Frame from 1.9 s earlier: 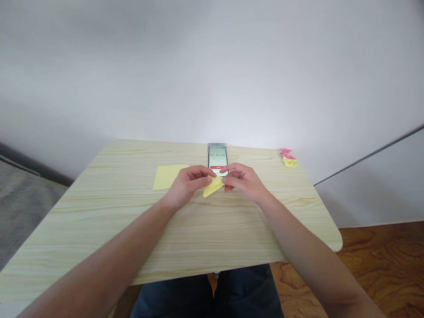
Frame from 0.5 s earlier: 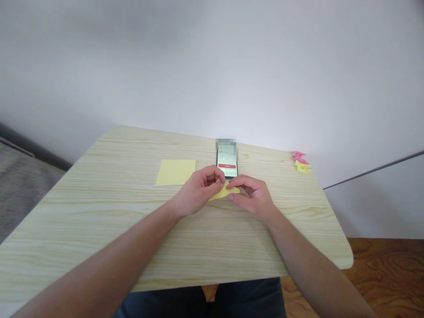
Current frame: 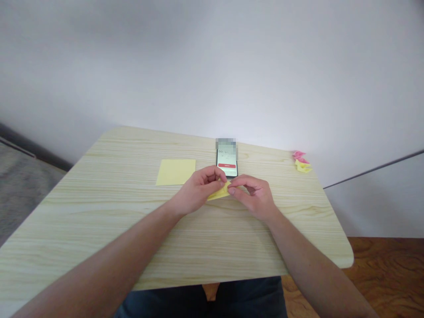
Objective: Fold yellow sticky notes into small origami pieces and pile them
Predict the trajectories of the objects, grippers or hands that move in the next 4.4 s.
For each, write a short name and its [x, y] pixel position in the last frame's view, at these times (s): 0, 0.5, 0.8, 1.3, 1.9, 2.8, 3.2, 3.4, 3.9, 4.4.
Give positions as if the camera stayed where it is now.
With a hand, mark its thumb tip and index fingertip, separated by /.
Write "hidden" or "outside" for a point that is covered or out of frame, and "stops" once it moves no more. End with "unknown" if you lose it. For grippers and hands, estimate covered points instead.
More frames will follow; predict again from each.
folded yellow sticky note: [223, 192] [228, 185] [226, 185] [230, 182] [230, 181] [229, 179] [230, 179] [233, 182] [230, 180] [229, 179]
left hand: [228, 183]/[226, 183] [229, 186]/[227, 186] [231, 193]/[228, 185] [228, 185]/[226, 185] [228, 186]/[229, 186] [224, 181]/[224, 179] [225, 178]/[225, 177] [227, 183]/[228, 181] [226, 181]/[224, 179] [224, 178]/[221, 176]
right hand: [231, 192]/[230, 188] [233, 184]/[233, 182] [233, 182]/[234, 181] [231, 189]/[232, 182] [231, 186]/[233, 183] [238, 180]/[236, 170] [239, 181]/[237, 170] [232, 187]/[233, 171] [236, 183]/[233, 171] [240, 179]/[236, 169]

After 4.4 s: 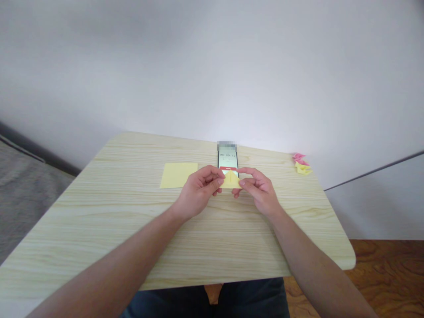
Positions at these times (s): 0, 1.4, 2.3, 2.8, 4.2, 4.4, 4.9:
folded yellow sticky note: [231, 181] [232, 183] [231, 191] [233, 191] [233, 188] stops
left hand: [225, 180]/[223, 179] [227, 184]/[230, 183] [227, 186]/[228, 185] [229, 188]/[231, 186] [228, 186]/[228, 186] [227, 186]/[229, 187] [228, 187]/[226, 184]
right hand: [241, 182]/[237, 171] [243, 179]/[239, 187] [236, 188]/[236, 185] [235, 188]/[237, 183] [239, 184]/[238, 181] [239, 185]/[240, 182] [236, 186]/[237, 181]

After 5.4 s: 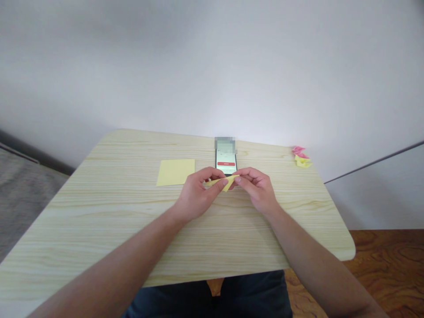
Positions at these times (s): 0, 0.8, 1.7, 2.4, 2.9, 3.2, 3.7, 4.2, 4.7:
left hand: [228, 180]/[226, 181] [228, 181]/[227, 183] [231, 185]/[228, 185] [229, 183]/[226, 183] [228, 183]/[226, 184] [228, 183]/[225, 184] [227, 182]/[225, 185] [224, 177]/[222, 178] [223, 175]/[218, 178]

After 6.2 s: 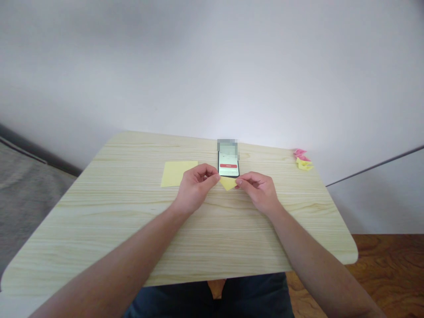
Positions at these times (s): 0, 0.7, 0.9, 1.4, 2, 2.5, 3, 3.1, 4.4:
left hand: [222, 176]/[219, 179] [225, 179]/[223, 182] [225, 179]/[221, 183] [228, 182]/[224, 182] [228, 182]/[226, 182] [228, 182]/[228, 179] [229, 183]/[227, 176] [228, 182]/[227, 176] [227, 179]/[227, 169]
right hand: [238, 181]/[236, 183] [236, 183]/[234, 185] [237, 182]/[236, 185] [243, 177]/[240, 178] [240, 181]/[238, 181] [240, 179]/[238, 180] [241, 179]/[240, 176] [240, 180]/[240, 177] [235, 193]/[228, 184]

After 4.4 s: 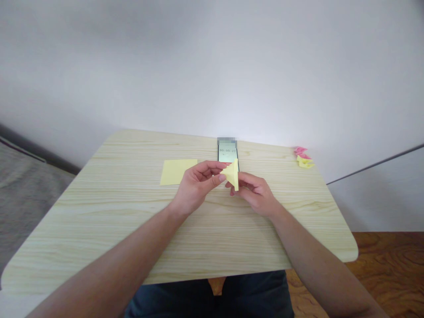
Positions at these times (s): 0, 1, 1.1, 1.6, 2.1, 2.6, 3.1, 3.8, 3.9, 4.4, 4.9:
folded yellow sticky note: [232, 174] [233, 176] [233, 176] [230, 180] [230, 188] [234, 180] [232, 184] stops
left hand: [226, 177]/[227, 167] [226, 179]/[227, 173] [226, 178]/[227, 173] [224, 176]/[223, 175] [229, 181]/[231, 172] [230, 185]/[233, 174] [230, 184]/[233, 178] [232, 185]/[234, 176] [232, 185]/[234, 176] [232, 187]/[235, 178] [224, 182]/[227, 181]
right hand: [234, 191]/[227, 182] [232, 190]/[225, 184] [232, 191]/[225, 185] [237, 181]/[235, 182] [232, 195]/[232, 177] [236, 183]/[239, 172] [236, 185]/[238, 172] [236, 187]/[237, 171] [237, 188]/[237, 171] [237, 184]/[236, 171] [235, 186]/[233, 174]

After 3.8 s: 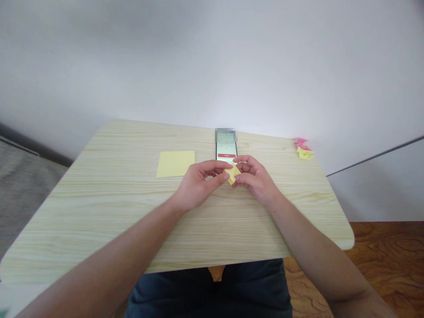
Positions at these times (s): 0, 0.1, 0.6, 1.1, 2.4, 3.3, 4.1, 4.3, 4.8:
folded yellow sticky note: [232, 174] [232, 174] [232, 176] [230, 176] [231, 174] [231, 176] [229, 179] stops
left hand: [230, 177]/[233, 168] [231, 176]/[233, 168] [231, 179]/[233, 169] [222, 174]/[225, 173] [227, 174]/[226, 173] [229, 173]/[230, 165] [226, 174]/[225, 177] [226, 174]/[225, 179] [226, 174]/[223, 180]
right hand: [235, 179]/[235, 162] [235, 179]/[235, 162] [235, 176]/[235, 162] [233, 177]/[232, 166] [231, 176]/[233, 177] [234, 173]/[236, 175] [229, 178]/[231, 178] stops

